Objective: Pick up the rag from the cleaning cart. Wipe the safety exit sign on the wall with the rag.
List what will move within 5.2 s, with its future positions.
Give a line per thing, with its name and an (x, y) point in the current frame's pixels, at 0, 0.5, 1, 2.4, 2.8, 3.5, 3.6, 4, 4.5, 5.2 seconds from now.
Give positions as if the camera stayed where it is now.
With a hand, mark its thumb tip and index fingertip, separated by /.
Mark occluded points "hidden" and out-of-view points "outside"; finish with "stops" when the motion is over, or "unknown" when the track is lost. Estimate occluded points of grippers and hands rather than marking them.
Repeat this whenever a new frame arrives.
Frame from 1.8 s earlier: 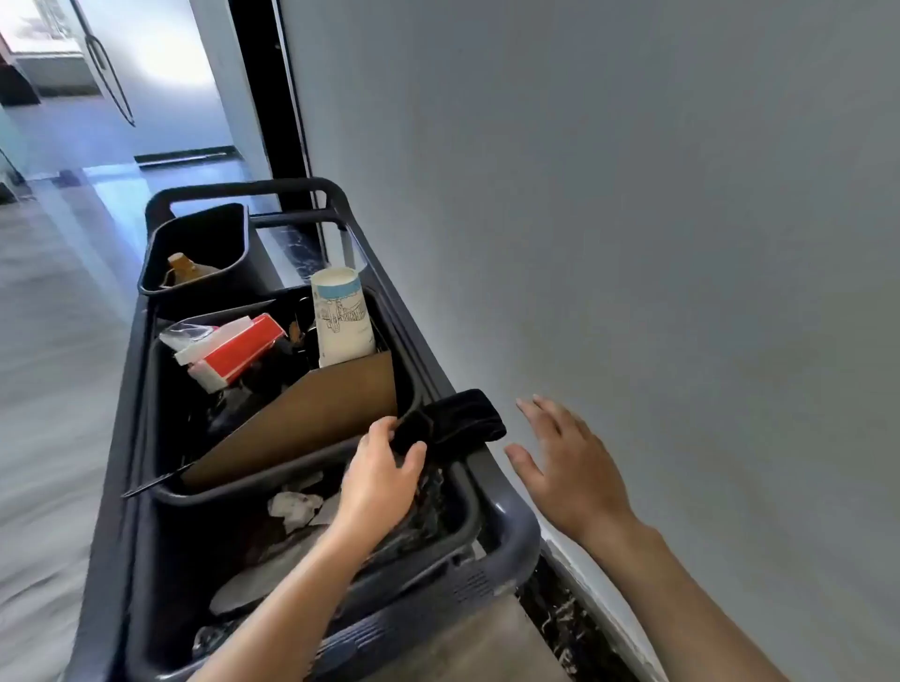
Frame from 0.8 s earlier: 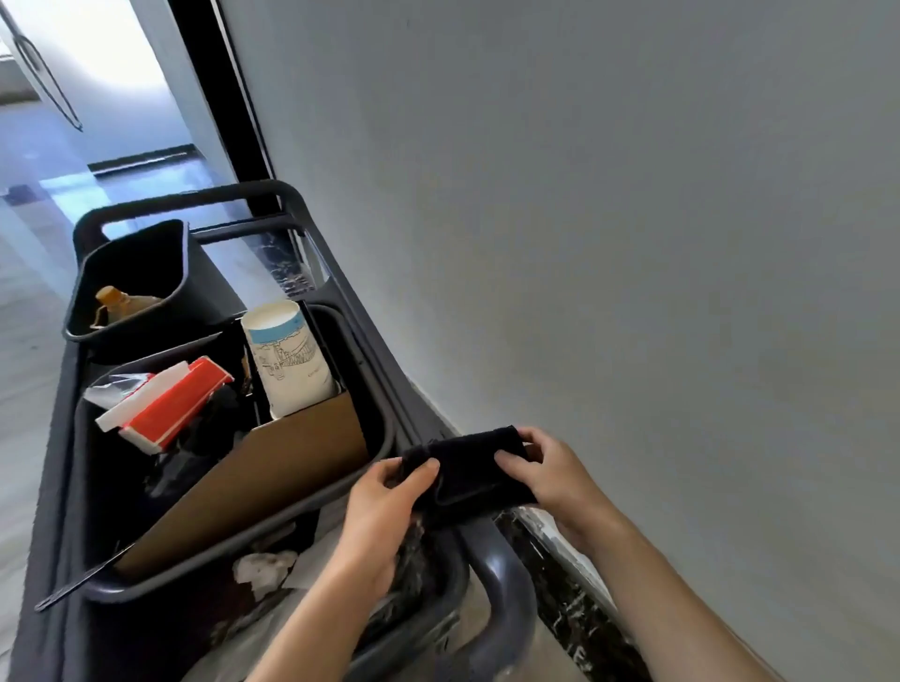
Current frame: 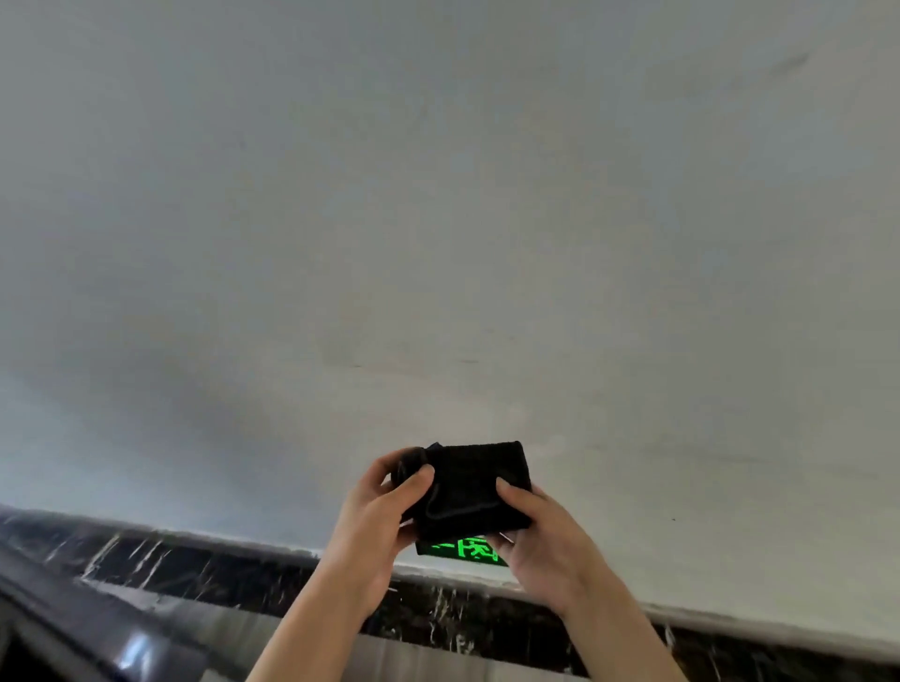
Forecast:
black folded rag: (467, 489) (504, 511) (493, 524) (435, 524) (436, 530) (484, 536) (494, 537) (516, 541) (519, 542) (561, 564)
left hand: (429, 475)/(428, 457) (470, 513)/(471, 500) (439, 496)/(442, 483) (446, 463)/(456, 441) stops
right hand: (489, 493)/(478, 478) (512, 499)/(497, 494) (496, 520)/(494, 507) (435, 546)/(425, 522) (431, 561)/(424, 534) (487, 569)/(476, 531) (495, 568)/(484, 532) (517, 570)/(508, 534) (515, 572)/(512, 540) (556, 563)/(568, 554)

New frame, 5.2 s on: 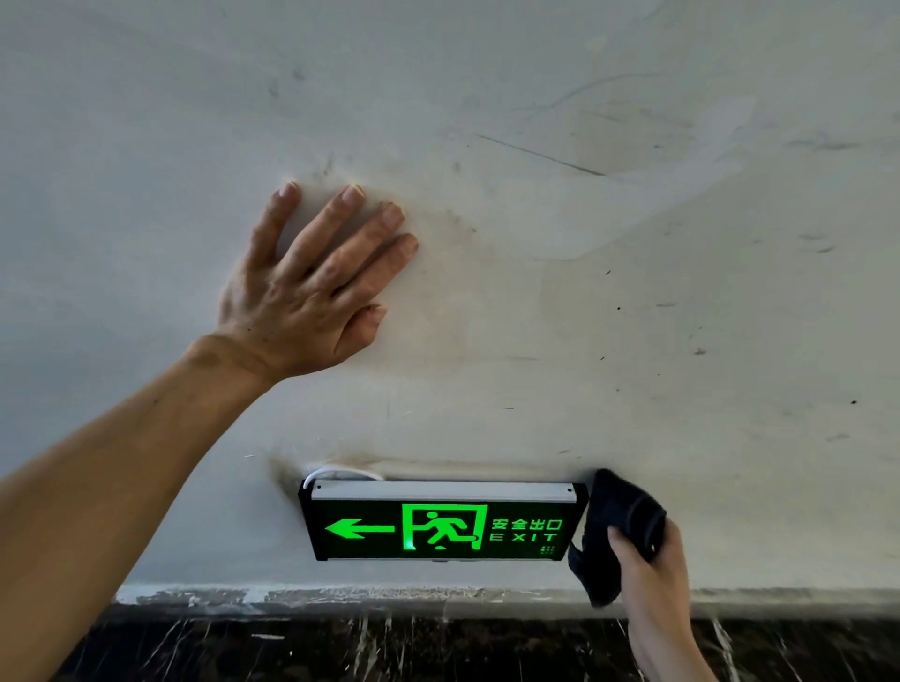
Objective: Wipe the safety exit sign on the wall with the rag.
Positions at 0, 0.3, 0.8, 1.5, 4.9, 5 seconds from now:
black folded rag: (616, 533) (596, 525) (597, 529) (574, 576) hidden (579, 543)
right hand: (608, 532)/(629, 510) (583, 518)/(603, 483) (584, 520)/(601, 495) (568, 560)/(582, 544) unknown

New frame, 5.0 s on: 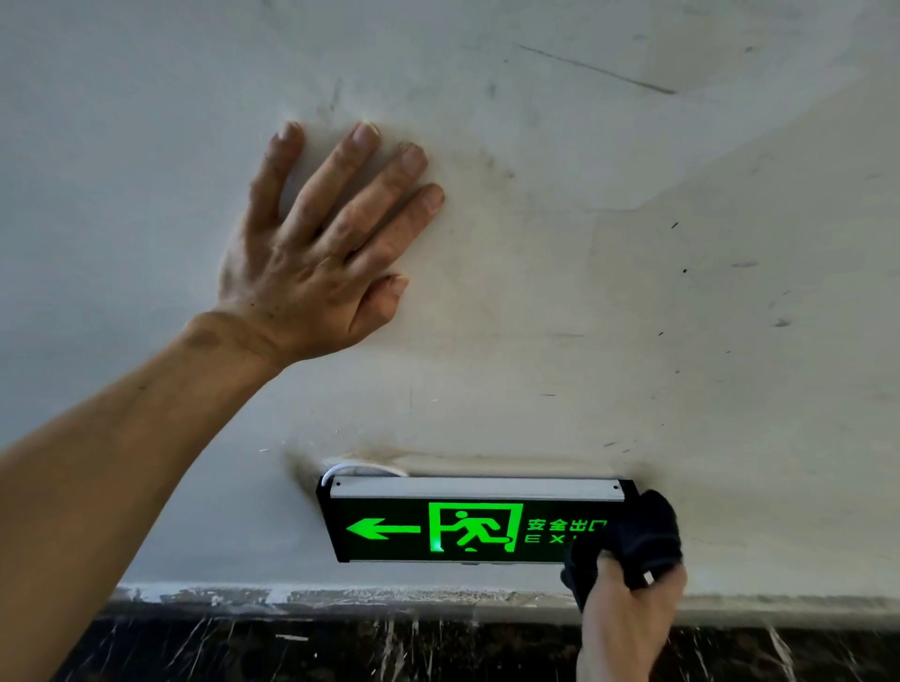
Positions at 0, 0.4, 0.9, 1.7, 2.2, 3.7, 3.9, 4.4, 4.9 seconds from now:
black folded rag: (627, 547) (560, 542) (436, 535) (336, 543) (391, 571) (575, 553) (573, 547) (540, 482) (490, 519)
left hand: (401, 256)/(422, 164) (399, 256)/(423, 164) (400, 256)/(424, 168) (398, 250)/(422, 164) (401, 253)/(424, 167) (401, 259)/(423, 169) (399, 255)/(422, 164) (416, 295)/(427, 204) (461, 490)/(485, 464)
right hand: (613, 555)/(665, 535) (530, 550)/(575, 523) (421, 564)/(435, 516) (338, 573)/(331, 525) (395, 588)/(395, 550) (576, 542)/(582, 516) (574, 532)/(575, 502) (562, 468)/(557, 436) (503, 469)/(502, 446)

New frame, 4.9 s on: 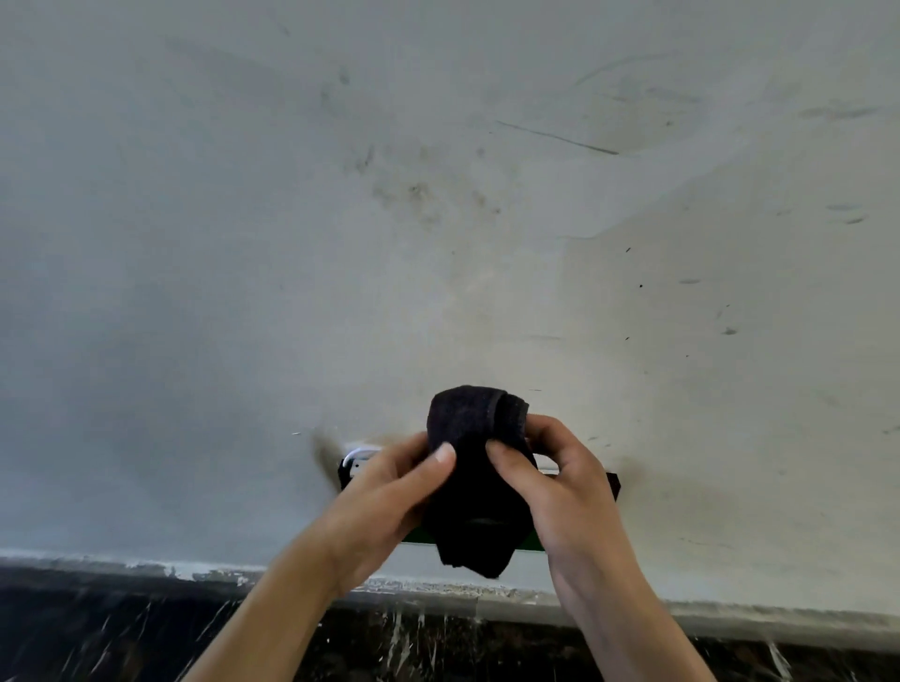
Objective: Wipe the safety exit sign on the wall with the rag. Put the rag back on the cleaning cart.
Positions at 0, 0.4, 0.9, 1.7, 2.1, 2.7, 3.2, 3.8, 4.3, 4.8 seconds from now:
black folded rag: (478, 478) (412, 491) (287, 484) (329, 493) (342, 523) (397, 609) (418, 547) outside hidden hidden
left hand: (455, 452)/(478, 439) (405, 469)/(415, 448) (285, 470)/(271, 462) (333, 506)/(325, 476) (341, 532)/(344, 511) (391, 615)/(399, 582) (419, 506)/(429, 491) outside unknown
right hand: (489, 438)/(490, 421) (496, 391)/(518, 345) (458, 317)/(467, 250) (454, 313)/(463, 249) (454, 314)/(463, 250) (455, 314)/(464, 251) (464, 370)/(467, 311) outside unknown

